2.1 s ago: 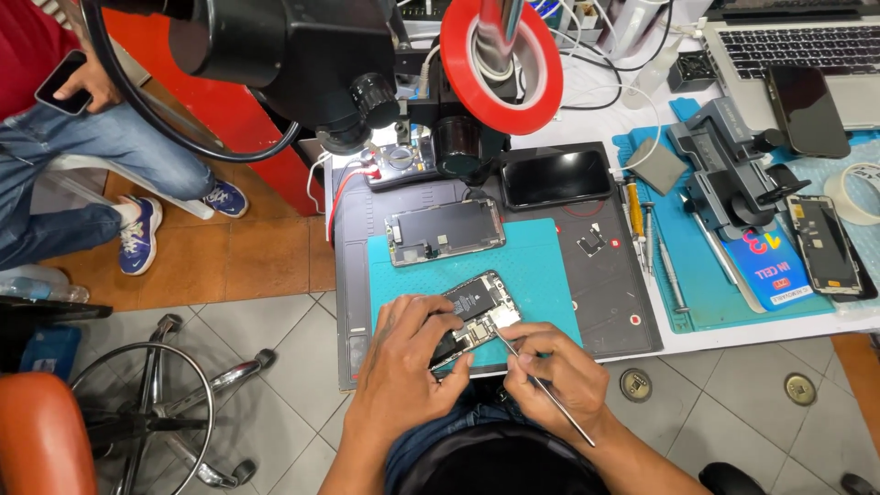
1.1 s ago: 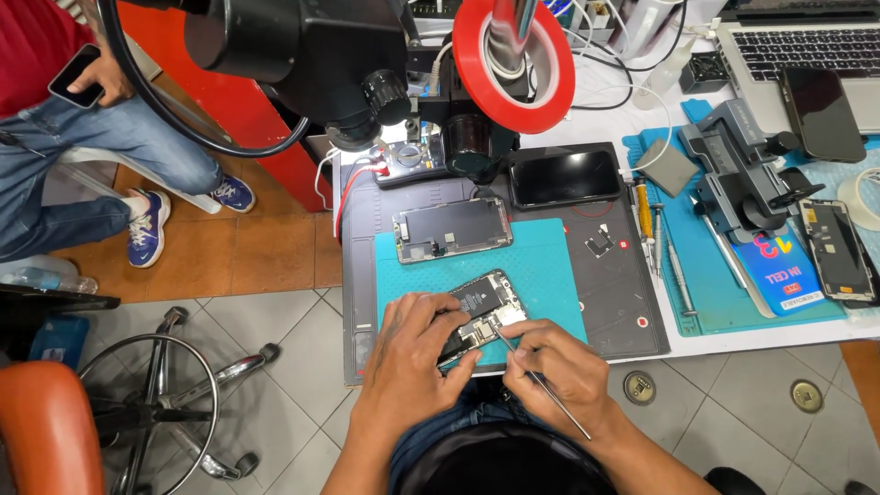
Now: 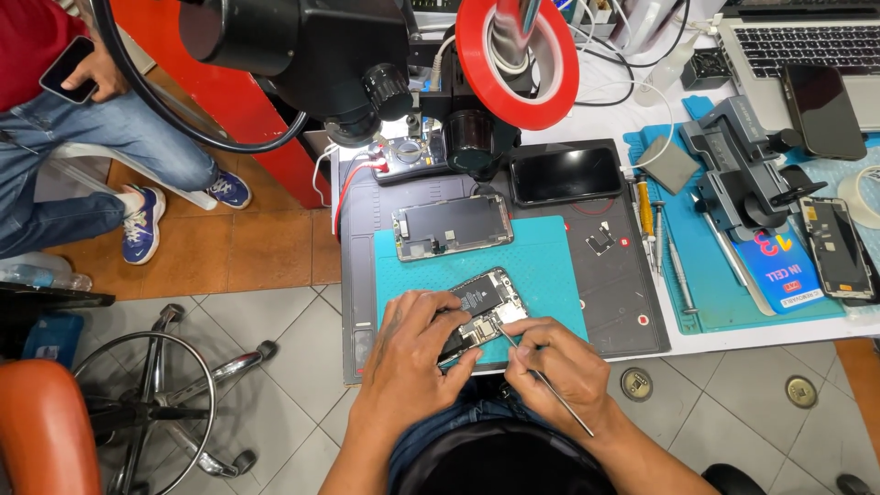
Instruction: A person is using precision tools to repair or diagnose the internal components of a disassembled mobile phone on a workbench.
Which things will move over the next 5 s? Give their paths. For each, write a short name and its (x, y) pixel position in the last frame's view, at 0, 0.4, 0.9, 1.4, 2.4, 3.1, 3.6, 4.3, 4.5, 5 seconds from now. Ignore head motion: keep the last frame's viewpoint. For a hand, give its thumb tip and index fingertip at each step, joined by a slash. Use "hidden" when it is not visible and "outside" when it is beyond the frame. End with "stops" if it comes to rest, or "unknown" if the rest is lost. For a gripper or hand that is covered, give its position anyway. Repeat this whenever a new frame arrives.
metal tweezers: (543, 380) (556, 392) (556, 393) (556, 393) (549, 386) (550, 385) (549, 385) (548, 381) (549, 383) (567, 393)
left hand: (481, 348)/(468, 314) (479, 348)/(463, 301) (479, 348)/(466, 302) (479, 348)/(467, 303) (492, 349)/(465, 314) (491, 348)/(464, 313) (492, 350)/(463, 315) (491, 349)/(464, 314) (492, 349)/(465, 314) (491, 353)/(498, 322)
right hand: (511, 349)/(525, 360) (525, 355)/(539, 376) (523, 356)/(538, 375) (520, 357)/(540, 377) (515, 354)/(533, 369) (517, 353)/(537, 370) (516, 352)/(536, 373) (519, 351)/(537, 368) (520, 352)/(536, 366) (533, 359)/(543, 368)

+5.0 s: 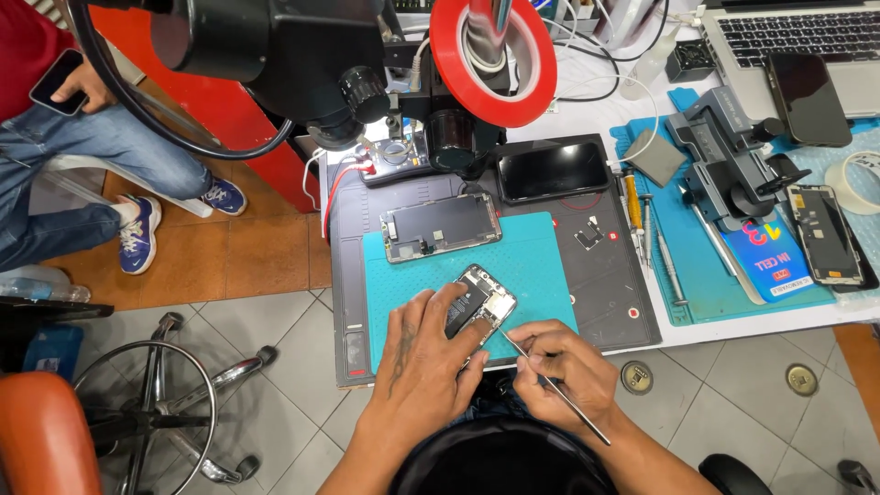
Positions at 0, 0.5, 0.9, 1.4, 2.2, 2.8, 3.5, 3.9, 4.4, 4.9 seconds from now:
metal tweezers: (557, 389) (551, 391) (549, 386) (542, 388) (537, 382) (534, 379) (532, 377) (532, 380) (539, 381) (603, 381)
left hand: (481, 352)/(487, 321) (480, 350)/(491, 313) (481, 351)/(491, 312) (482, 353)/(490, 312) (483, 351)/(484, 298) (483, 352)/(466, 303) (482, 353)/(464, 307) (483, 353)/(467, 314) (484, 354)/(486, 329) (484, 358)/(479, 319)
right hand: (522, 356)/(533, 364) (517, 352)/(531, 366) (513, 349)/(529, 369) (513, 352)/(529, 370) (506, 350)/(523, 371) (504, 345)/(517, 360) (504, 345)/(516, 358) (504, 346)/(517, 361) (504, 350)/(517, 358) (562, 353)/(585, 362)

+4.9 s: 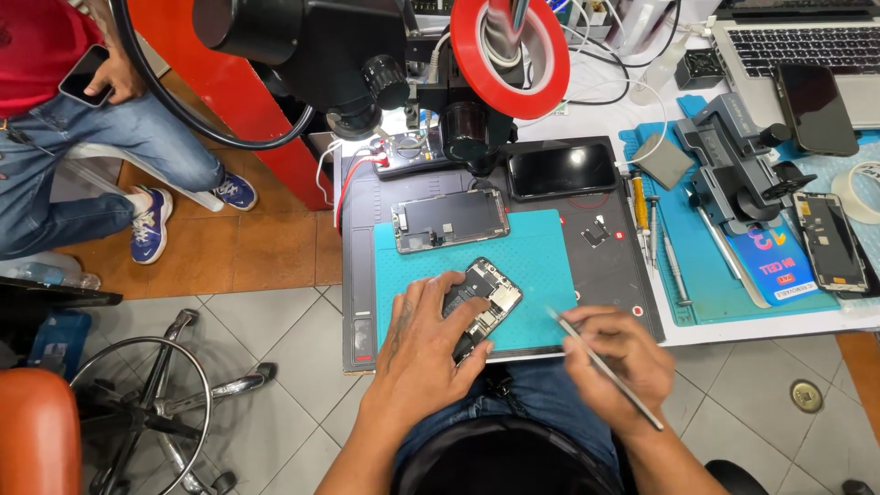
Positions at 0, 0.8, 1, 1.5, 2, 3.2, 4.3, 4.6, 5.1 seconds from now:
metal tweezers: (605, 368) (592, 384) (597, 374) (546, 380) (538, 379) (531, 375) stops
left hand: (488, 344)/(485, 305) (476, 351)/(449, 282) (477, 357)/(449, 288) (472, 341)/(490, 320) (473, 343)/(479, 306) stops
right hand: (566, 341)/(588, 350) (560, 369)/(570, 358) (575, 356)/(568, 342) (516, 348)/(524, 356) (514, 341)/(521, 356) (507, 334)/(512, 349) (497, 339)/(510, 352) stops

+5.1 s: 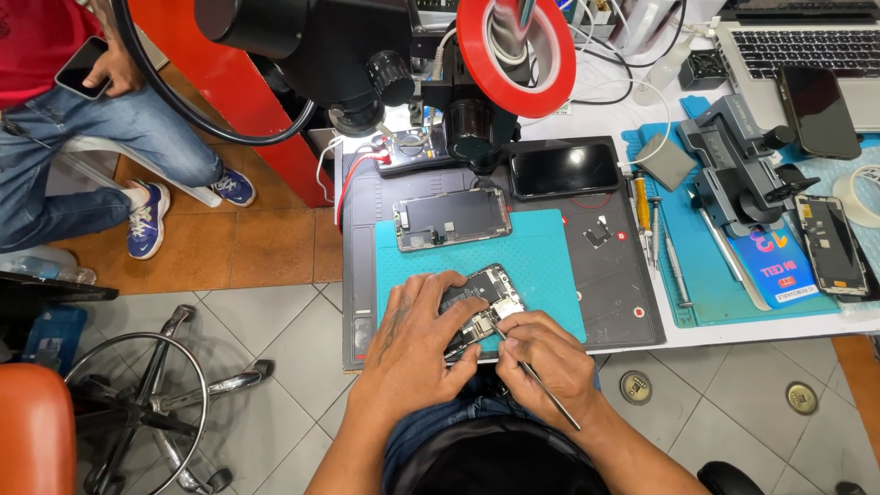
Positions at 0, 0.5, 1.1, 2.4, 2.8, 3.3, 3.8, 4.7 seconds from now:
metal tweezers: (533, 375) (542, 390) (543, 395) (581, 378) (580, 373) (556, 383) (555, 392) (561, 388)
left hand: (477, 348)/(482, 305) (443, 340)/(454, 320) (449, 350)/(460, 324) (467, 351)/(460, 300) (480, 351)/(466, 293) (479, 347)/(464, 295) (476, 359)/(465, 298) (476, 390)/(479, 291)
right hand: (499, 345)/(510, 350) (506, 366)/(525, 369) (508, 363)/(524, 376) (544, 344)/(558, 350) (543, 345)/(556, 353) (520, 350)/(537, 365) (518, 360)/(534, 373) (523, 357)/(539, 366)

